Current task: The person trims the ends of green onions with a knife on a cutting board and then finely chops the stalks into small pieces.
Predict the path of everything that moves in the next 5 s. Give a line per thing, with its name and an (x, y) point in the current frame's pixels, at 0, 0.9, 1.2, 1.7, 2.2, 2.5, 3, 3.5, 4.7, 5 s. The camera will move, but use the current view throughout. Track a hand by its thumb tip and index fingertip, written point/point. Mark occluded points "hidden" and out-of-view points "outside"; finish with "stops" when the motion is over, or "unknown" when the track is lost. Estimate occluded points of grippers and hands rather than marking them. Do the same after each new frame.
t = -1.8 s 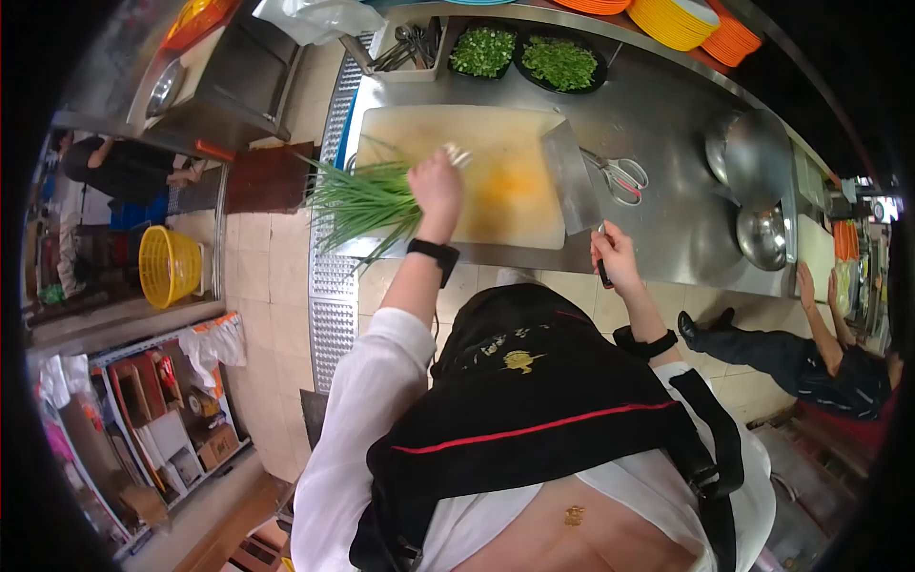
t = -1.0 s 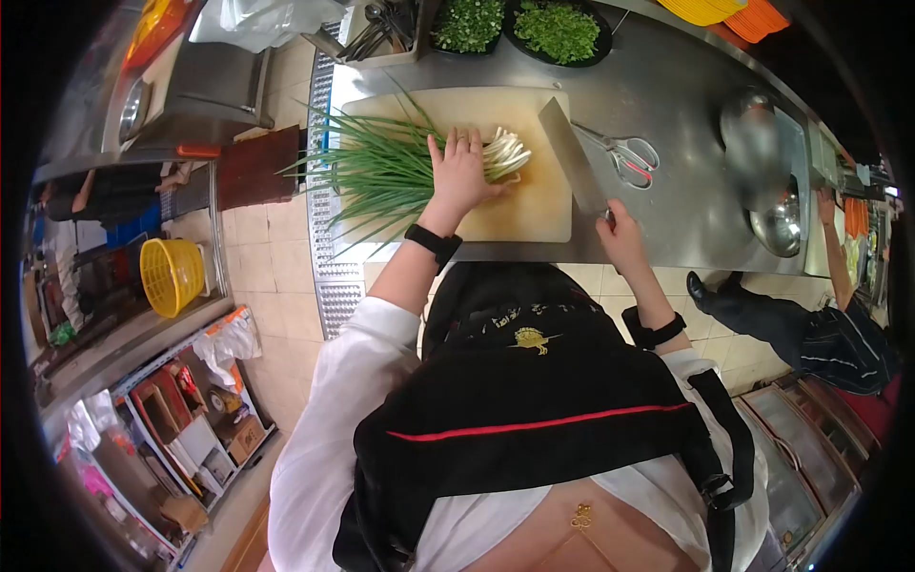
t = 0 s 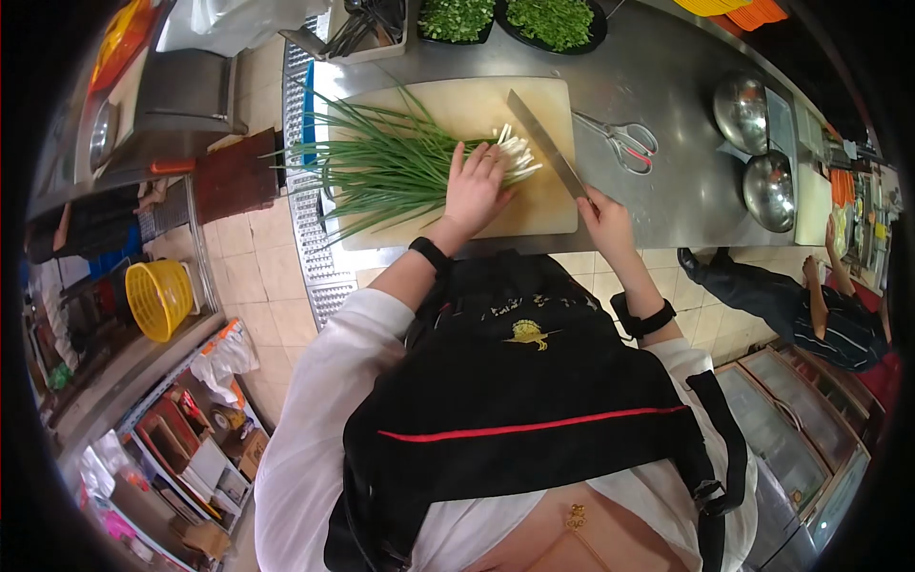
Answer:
cleaver knife: (550, 149) (532, 101) stops
left hand: (507, 187)/(509, 152) (482, 161)/(485, 154) (484, 154)/(479, 149) (482, 148)/(485, 141) (480, 142)/(481, 136) (485, 153)/(484, 141) (483, 161)/(479, 148) (484, 160)/(476, 151) (484, 151)/(482, 132) (487, 153)/(488, 134)
right hand: (581, 201)/(583, 186) (507, 147)/(521, 138) (506, 144)/(506, 129) (506, 141)/(502, 125) (514, 142)/(508, 130) (510, 144)/(501, 144) (502, 163)/(504, 155) (500, 137)/(508, 136) (522, 147)/(526, 145) (522, 158)/(522, 153)

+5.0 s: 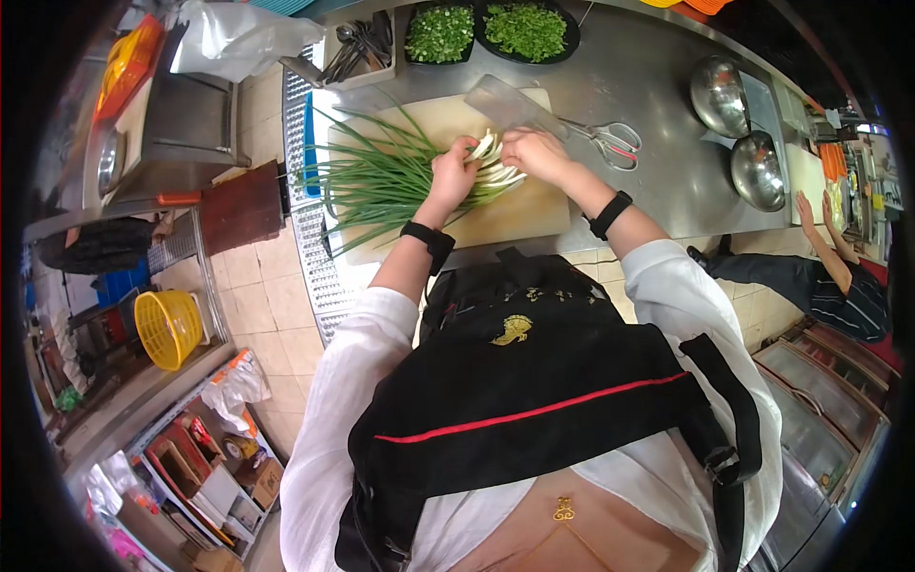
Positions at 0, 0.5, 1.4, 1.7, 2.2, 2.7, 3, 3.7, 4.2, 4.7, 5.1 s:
left hand: (477, 164)/(477, 145) (486, 172)/(484, 167) (490, 173)/(486, 154) (502, 162)/(499, 133) (460, 164)/(463, 151) (334, 188)/(330, 185) (284, 247)/(276, 249) (297, 251)/(291, 251) (312, 264)/(308, 270) (411, 167)/(409, 159) (488, 157)/(487, 143)
right hand: (510, 165)/(510, 160) (523, 141)/(530, 140) (535, 130)/(534, 127) (516, 142)/(514, 141) (487, 128)/(472, 157) (466, 123)/(437, 155) (485, 145)/(464, 162) (507, 163)/(490, 168) (536, 154)/(519, 156) (565, 167)/(571, 148) (565, 166)/(562, 142)

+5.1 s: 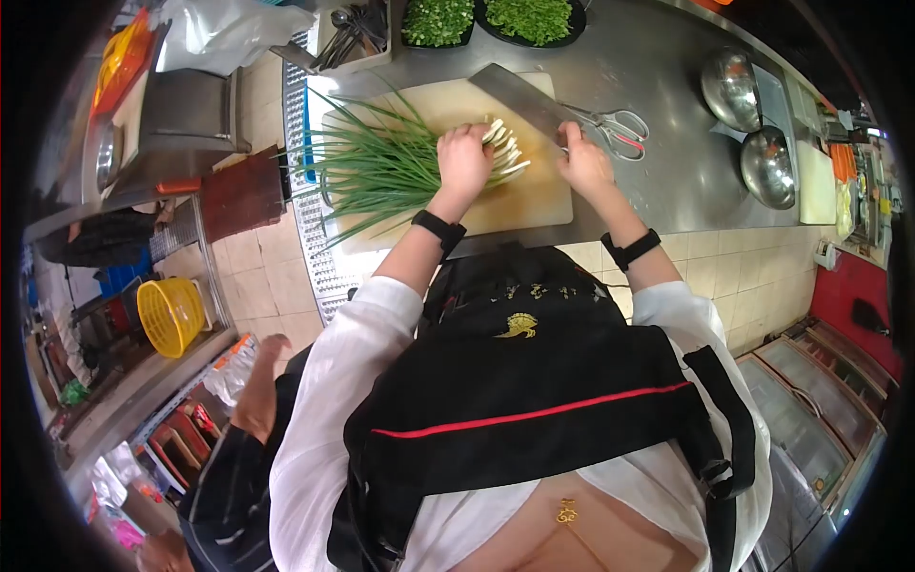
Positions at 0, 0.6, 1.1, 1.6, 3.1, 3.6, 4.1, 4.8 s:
cleaver knife: (525, 103) (541, 136) (543, 141) (545, 144) (561, 169) (554, 172) stops
left hand: (487, 145)/(486, 130) (493, 132)/(496, 124) (492, 129)/(496, 124) (491, 128)/(495, 123) (511, 150)/(515, 144) stops
right hand: (568, 154)/(565, 130) (574, 181)/(575, 170) (583, 188)/(582, 172) (581, 186)/(585, 177) (599, 222)/(604, 216) (592, 225)/(597, 220) (592, 223)/(597, 218) (585, 219)/(593, 218)

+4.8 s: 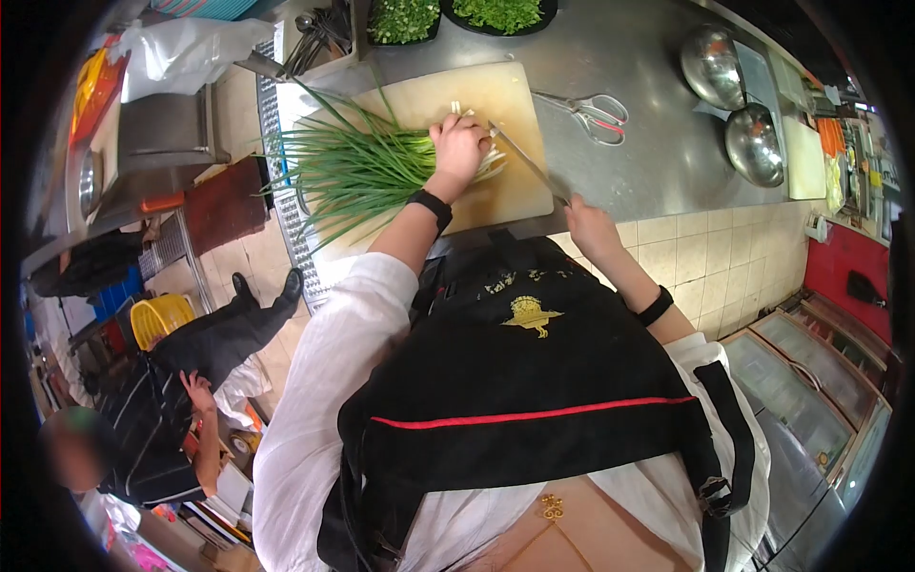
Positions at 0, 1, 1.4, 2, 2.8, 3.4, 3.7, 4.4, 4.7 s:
cleaver knife: (528, 162) (542, 167) (566, 166) (576, 175) (575, 173) (541, 159) (541, 164) stops
left hand: (484, 139)/(486, 139) (487, 186)/(487, 180) (499, 119)/(502, 117) (513, 85)/(513, 79) (465, 77)/(458, 73) (269, 252)/(262, 256) (271, 248)/(266, 249) (421, 157)/(419, 153) (448, 155)/(447, 158)
right hand: (566, 210)/(575, 207) (581, 218)/(588, 219) (593, 220)/(598, 224) (600, 232)/(603, 236) (598, 230)/(601, 234) (572, 203)/(577, 211) (573, 208)/(577, 215) (566, 216)/(573, 219) (565, 217)/(570, 215)

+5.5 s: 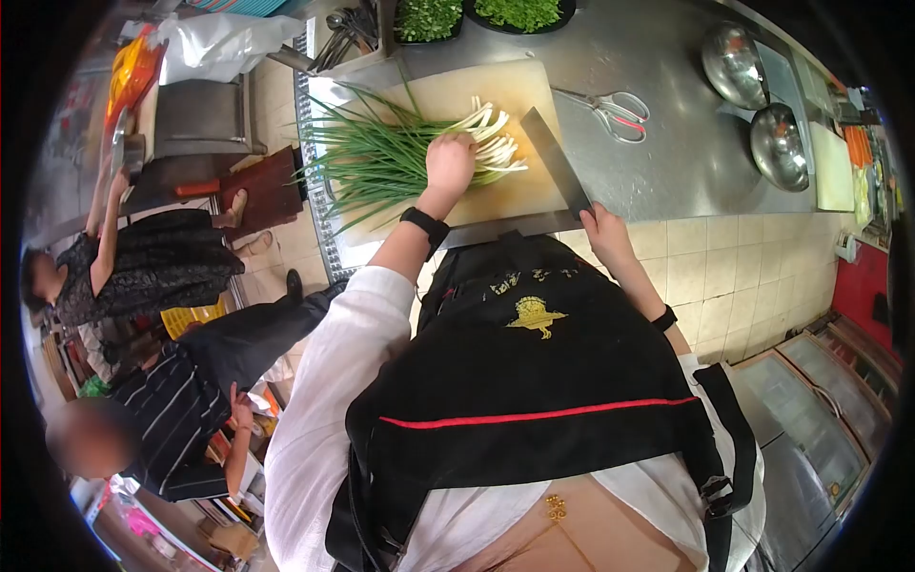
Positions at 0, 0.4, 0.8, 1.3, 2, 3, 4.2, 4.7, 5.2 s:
left hand: (473, 146)/(471, 147) (483, 146)/(481, 147) (484, 146)/(482, 144) (492, 142)/(490, 145) (482, 127)/(479, 125) (478, 119)/(480, 116) (260, 239)/(265, 229) (282, 252)/(279, 251) (274, 249)/(277, 246)

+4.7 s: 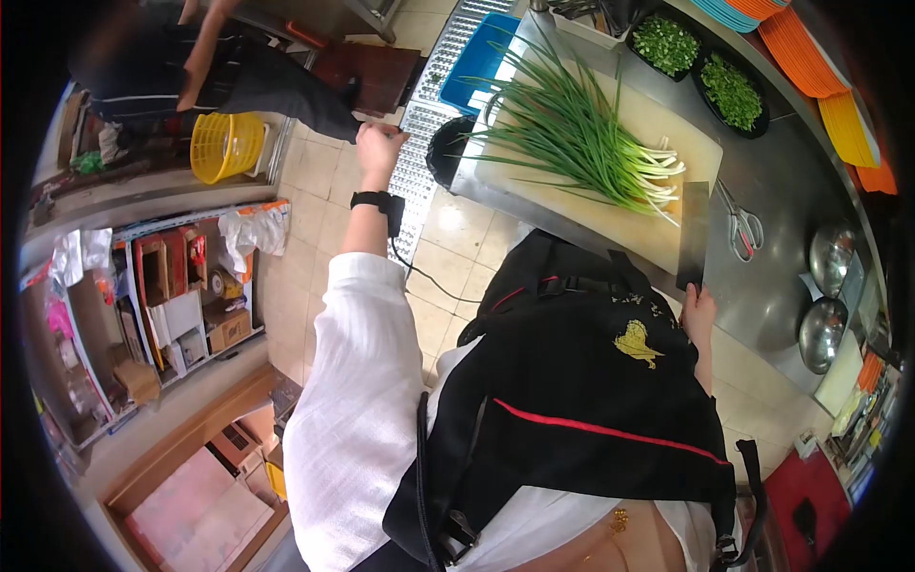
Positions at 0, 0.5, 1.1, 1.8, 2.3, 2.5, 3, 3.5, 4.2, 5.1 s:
bunch of green onions: (579, 140) (579, 140) (579, 140) (579, 140) (579, 140) (579, 140) (576, 137) (569, 136) (570, 136) (673, 147)
cleaver knife: (693, 235) (693, 236) (693, 236) (692, 237) (693, 237) (691, 237) (689, 235) (706, 208) (701, 190) (694, 221)
left hand: (400, 135)/(396, 132) (394, 127)/(397, 126) (396, 133)/(399, 128) (402, 142)/(399, 129) (420, 146)/(382, 133) (450, 118)/(415, 85) (647, 215)/(670, 148) (650, 206)/(667, 150) (644, 206)/(660, 187) outside
right hand: (690, 284)/(689, 288) (688, 285)/(687, 291) (689, 285)/(688, 294) (688, 285)/(687, 292) (687, 286)/(686, 291) (686, 286)/(686, 289) (683, 287)/(684, 288) (705, 262)/(704, 269) (703, 246)/(706, 244) (692, 275)/(693, 275)

